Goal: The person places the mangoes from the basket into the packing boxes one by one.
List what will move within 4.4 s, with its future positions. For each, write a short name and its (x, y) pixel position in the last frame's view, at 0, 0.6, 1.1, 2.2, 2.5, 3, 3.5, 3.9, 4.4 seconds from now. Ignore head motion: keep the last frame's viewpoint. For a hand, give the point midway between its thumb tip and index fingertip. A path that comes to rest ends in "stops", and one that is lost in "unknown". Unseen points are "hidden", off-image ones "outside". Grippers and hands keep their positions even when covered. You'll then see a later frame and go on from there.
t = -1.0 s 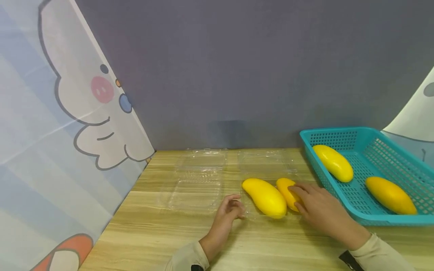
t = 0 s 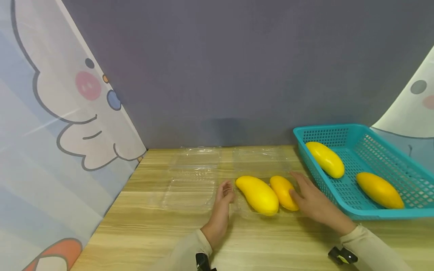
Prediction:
orange-yellow mango: (284, 193) (285, 197) (287, 207) stops
large yellow mango: (258, 195) (259, 199) (258, 211) stops
clear plastic clamshell box: (264, 182) (265, 186) (267, 195) (266, 194) (266, 191) (267, 194) (268, 196) (268, 205) (269, 205)
right hand: (293, 183) (294, 181) (297, 181) (298, 180) (299, 178) (302, 171) (307, 165) (301, 179) (290, 196)

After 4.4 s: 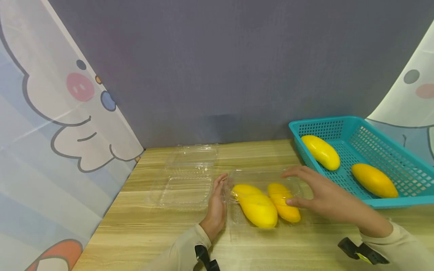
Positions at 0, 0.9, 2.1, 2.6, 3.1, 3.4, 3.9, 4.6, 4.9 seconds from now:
orange-yellow mango: (284, 202) (277, 185) (277, 182) (277, 182) (277, 182) (277, 182) (277, 181) (272, 179) (271, 177)
large yellow mango: (256, 206) (252, 188) (252, 185) (252, 185) (252, 185) (252, 185) (251, 184) stops
clear plastic clamshell box: (266, 200) (261, 186) (262, 182) (262, 182) (261, 182) (261, 181) (261, 181) (258, 179) (258, 179)
left hand: (224, 180) (226, 193) (234, 206) (234, 206) (233, 207) (233, 206) (233, 206) (231, 202) (231, 202)
right hand: (286, 191) (280, 192) (284, 186) (298, 178) (298, 180) (297, 181) (298, 181) (295, 196) (293, 199)

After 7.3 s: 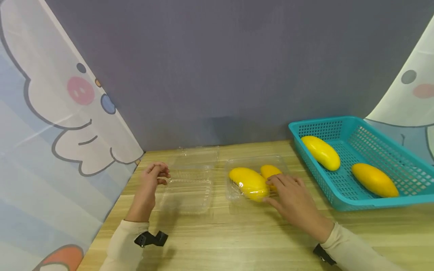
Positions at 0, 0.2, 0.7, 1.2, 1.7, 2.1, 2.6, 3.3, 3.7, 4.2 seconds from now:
orange-yellow mango: (271, 175) (271, 175) (272, 175) (272, 165) (272, 154) (272, 148) stops
large yellow mango: (250, 184) (250, 184) (249, 183) (251, 174) (251, 161) (252, 154) (254, 152) stops
clear plastic clamshell box: (258, 180) (258, 180) (258, 180) (259, 171) (259, 158) (260, 152) (263, 149) stops
clear plastic clamshell box: (191, 179) (191, 179) (191, 179) (191, 180) (196, 182) (204, 186) (209, 188) (215, 189) stops
left hand: (161, 168) (145, 166) (153, 177) (154, 179) (158, 183) (167, 186) (173, 188) (179, 190) stops
right hand: (267, 196) (268, 197) (268, 196) (268, 186) (265, 168) (266, 159) (268, 155) (269, 155) (268, 153) (283, 121)

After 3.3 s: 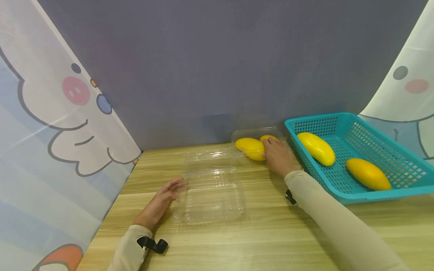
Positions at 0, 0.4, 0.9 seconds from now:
right hand: (266, 152) (265, 151) (279, 119)

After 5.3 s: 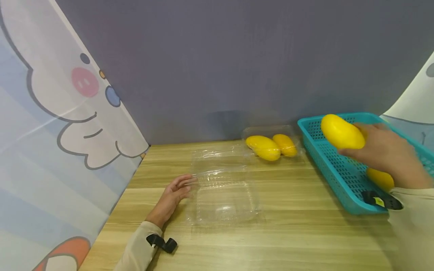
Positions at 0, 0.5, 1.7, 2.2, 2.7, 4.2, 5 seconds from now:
large yellow mango: (344, 135) (331, 136) (249, 192) (246, 193) (235, 198) (215, 200) (216, 200)
right hand: (352, 136) (337, 136) (253, 195) (244, 197) (231, 204) (211, 202) (213, 198)

